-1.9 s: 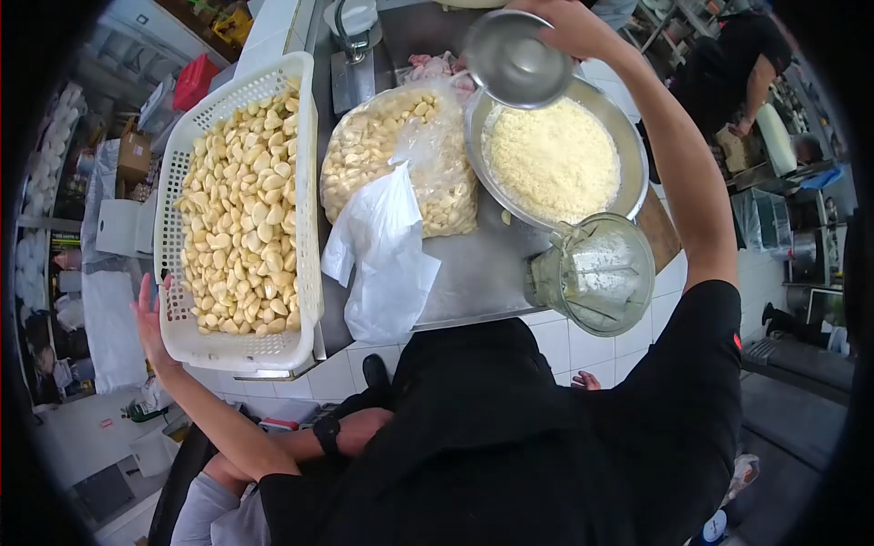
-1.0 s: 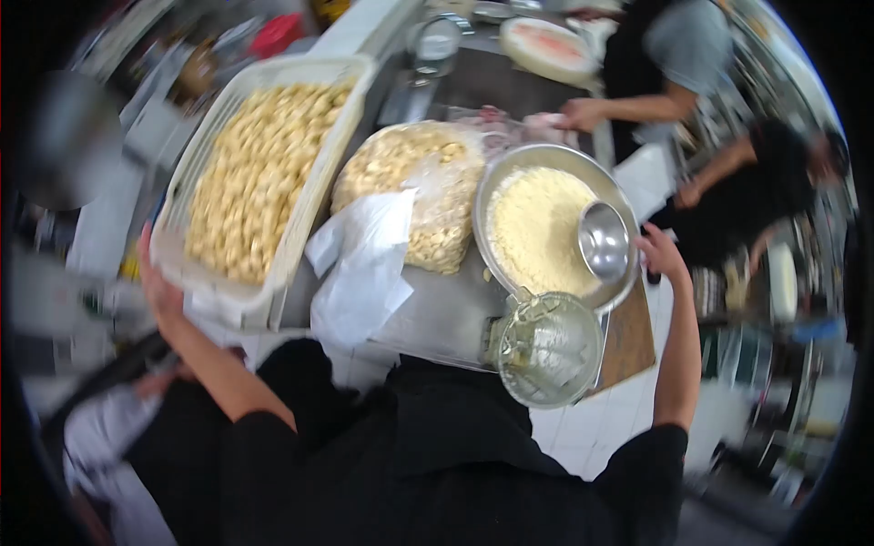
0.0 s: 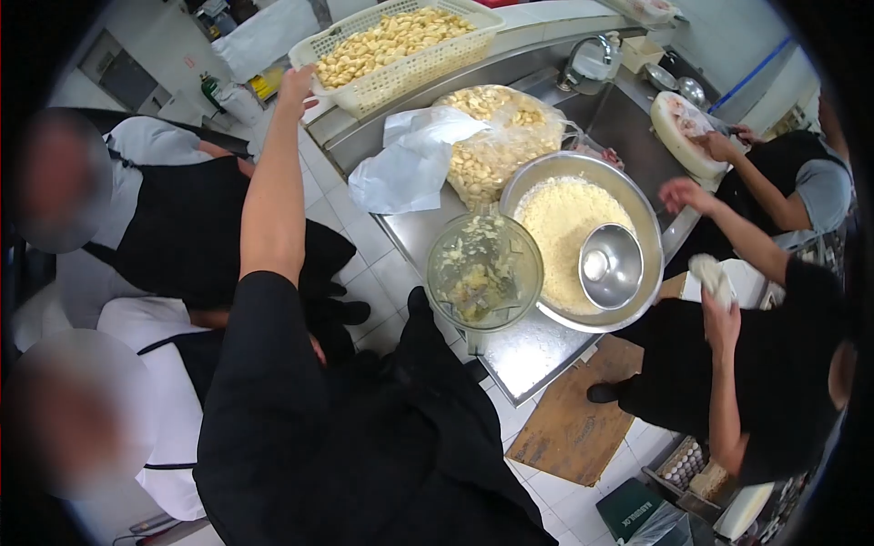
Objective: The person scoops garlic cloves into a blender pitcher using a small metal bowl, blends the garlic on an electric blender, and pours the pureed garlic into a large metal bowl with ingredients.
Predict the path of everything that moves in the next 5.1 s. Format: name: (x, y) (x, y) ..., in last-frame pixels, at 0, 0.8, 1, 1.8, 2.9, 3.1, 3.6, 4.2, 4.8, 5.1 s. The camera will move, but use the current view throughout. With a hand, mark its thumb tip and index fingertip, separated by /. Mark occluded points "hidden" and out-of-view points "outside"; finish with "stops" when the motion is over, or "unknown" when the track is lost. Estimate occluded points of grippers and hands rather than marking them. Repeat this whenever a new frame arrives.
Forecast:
white plastic basket of garlic: (396, 52) (392, 56) (385, 67) (406, 53) (470, 85) (504, 102) (505, 111) (515, 109) (510, 119) (508, 115)
left hand: (314, 66)/(309, 70) (313, 64)/(312, 68) (313, 67)/(310, 71) (328, 74)/(325, 73) (382, 117)/(370, 83) (414, 139)/(397, 103) (449, 143)/(415, 129) (434, 143)/(426, 153) (439, 149)/(430, 152) (441, 141)/(421, 142)
right hand: (524, 449)/(519, 444) (531, 444)/(530, 438) (534, 447)/(533, 442) (572, 453)/(566, 445) (539, 51)/(545, 53) (575, 74)/(580, 73) (568, 77)/(572, 75) (545, 18)/(533, 3) (644, 232)/(634, 220) (631, 214)/(623, 207)

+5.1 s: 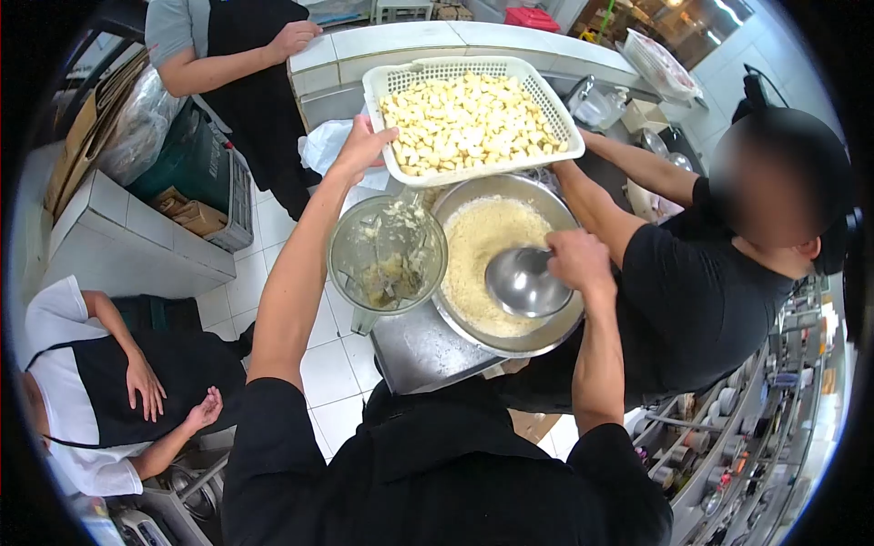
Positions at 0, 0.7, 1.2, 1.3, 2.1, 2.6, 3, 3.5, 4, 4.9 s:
small metal bowl: (527, 281) (510, 85) (502, 97) (490, 101) (489, 97) (402, 161) (399, 213) (525, 59) (511, 80) (502, 97)
left hand: (400, 126)/(383, 122) (407, 140)/(384, 105) (409, 144)/(386, 103) (411, 136)/(386, 98) (397, 120)/(373, 119) (315, 146)/(334, 130) (308, 205)/(339, 174) (405, 125)/(385, 96) (403, 127)/(387, 95) (412, 132)/(386, 96)
right hand: (562, 250)/(556, 242) (527, 86)/(530, 84) (512, 112)/(514, 114) (497, 117)/(497, 120) (523, 107)/(514, 109) (454, 161)/(436, 116) (446, 231)/(420, 209) (550, 74)/(539, 40) (538, 89)/(513, 59) (521, 96)/(505, 74)

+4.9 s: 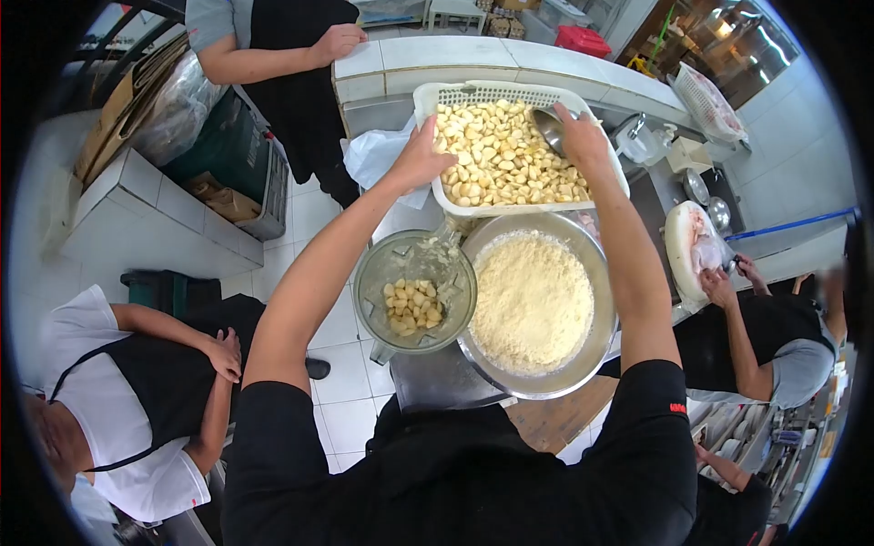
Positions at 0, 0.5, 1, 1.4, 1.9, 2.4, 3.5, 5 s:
small metal bowl: (550, 130) (526, 133) (528, 138) (550, 122) (509, 137) (412, 253) (510, 96) (486, 170)
left hand: (455, 160)/(432, 117) (465, 155)/(443, 116) (464, 147)/(452, 122) (464, 138)/(441, 114) (392, 132)/(401, 121) (345, 260)/(348, 212) (462, 153)/(429, 115) (347, 191)/(359, 143)
right hand: (570, 131)/(556, 106) (547, 140)/(536, 129) (553, 149)/(554, 149) (579, 139)/(577, 139) (551, 144)/(532, 114) (467, 268)/(414, 241) (534, 111)/(516, 84) (538, 189)/(512, 142)

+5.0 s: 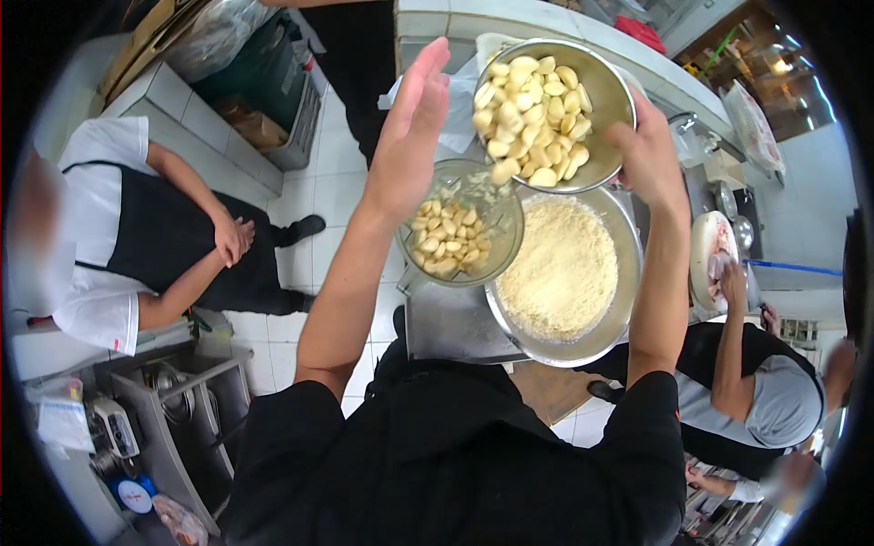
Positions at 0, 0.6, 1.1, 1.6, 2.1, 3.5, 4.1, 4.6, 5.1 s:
small metal bowl: (554, 116) (559, 105) (575, 98) (596, 112) (597, 113) (566, 104) stops
clear blender pitcher: (457, 225) (457, 225) (457, 225) (457, 225) (457, 225) (457, 225) (457, 225) (457, 225) (438, 258)
handful of garlic cloves: hidden hidden (474, 219) (514, 155) hidden hidden hidden hidden hidden
left hand: (433, 85)/(441, 54) (377, 140)/(411, 116) (442, 261)/(481, 230) (510, 186)/(512, 171) (598, 118)/(602, 96) (491, 202)/(489, 193) (583, 147)/(582, 103) (400, 323)/(388, 296) (361, 321)/(382, 297)
right hand: (607, 142)/(587, 94) (594, 126)/(588, 110) (606, 105)/(607, 87) (627, 125)/(620, 107) (629, 122)/(617, 96) (652, 369)/(650, 356) (682, 337)/(679, 330) (454, 355)/(455, 303) (400, 335)/(400, 318)

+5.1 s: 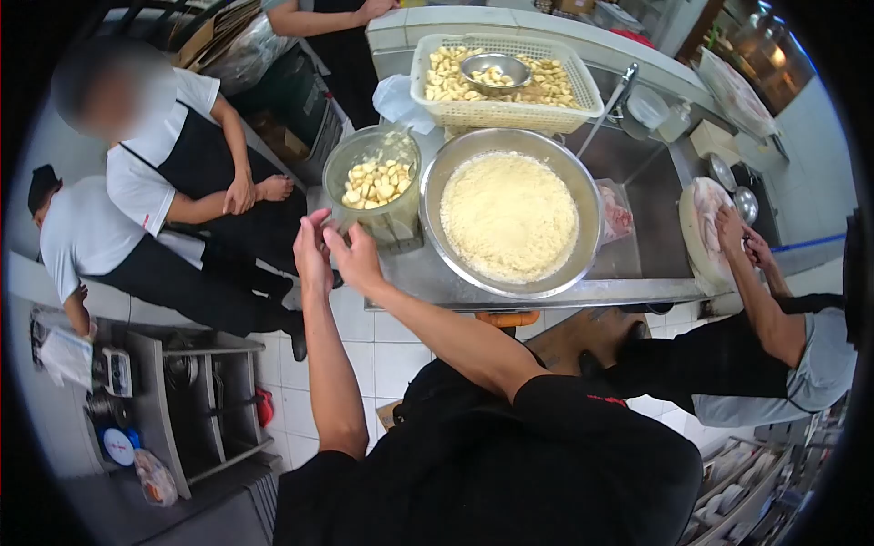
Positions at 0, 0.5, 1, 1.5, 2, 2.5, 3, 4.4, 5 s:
clear blender pitcher: (376, 188) (340, 243) (649, 138) (634, 167) (601, 155) (598, 145) (597, 149) stops
left hand: (300, 219)/(325, 211) (245, 241)/(287, 201) (498, 200)/(468, 123) (428, 228)/(420, 237) (422, 211)/(410, 221) (417, 204)/(406, 216) stops
right hand: (328, 233)/(335, 227) (305, 317)/(314, 311) (745, 142)/(743, 185) (654, 152)/(653, 166) (626, 148)/(619, 155) (626, 145)/(622, 155) (624, 147)/(620, 154) (619, 151)/(618, 162) (617, 150)/(616, 160)

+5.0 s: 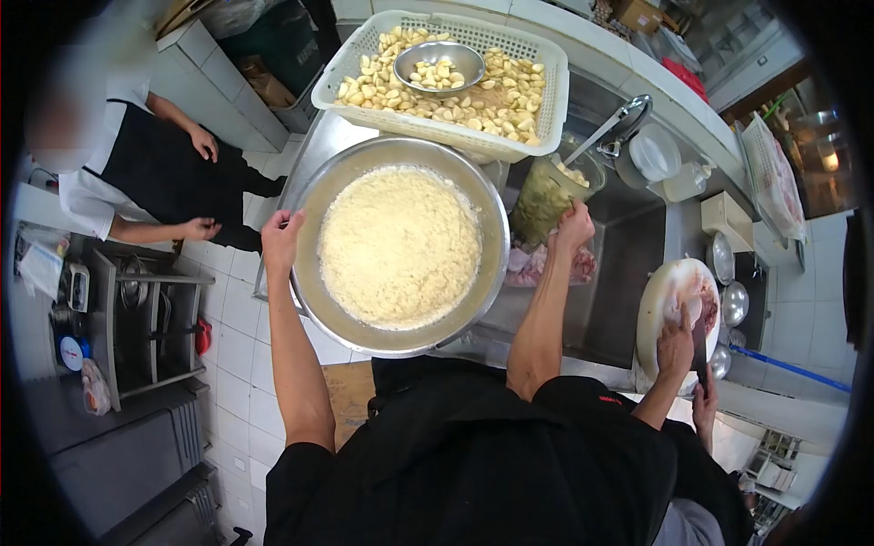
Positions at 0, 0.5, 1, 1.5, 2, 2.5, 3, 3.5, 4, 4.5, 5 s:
clear blender pitcher: (553, 192) (566, 176) (566, 198) (609, 234) (328, 253) (113, 260) (59, 265) (37, 272) (46, 283) stops
left hand: (301, 210)/(297, 221) (302, 210)/(297, 220) (301, 211)/(295, 221) (290, 209)/(290, 213) (297, 379)/(296, 377) (252, 393)/(253, 393) (215, 408)/(217, 405) (202, 365)/(205, 361) (89, 321)/(94, 319) (77, 276)/(82, 272) (80, 278)/(85, 274)
right hand: (578, 199)/(572, 212) (594, 188)/(587, 203) (593, 220)/(588, 237) (653, 292)/(641, 317) (486, 387)/(445, 413) (106, 235)/(113, 249) (58, 238)/(61, 240) (33, 251)/(36, 251) (41, 263)/(43, 264) stops

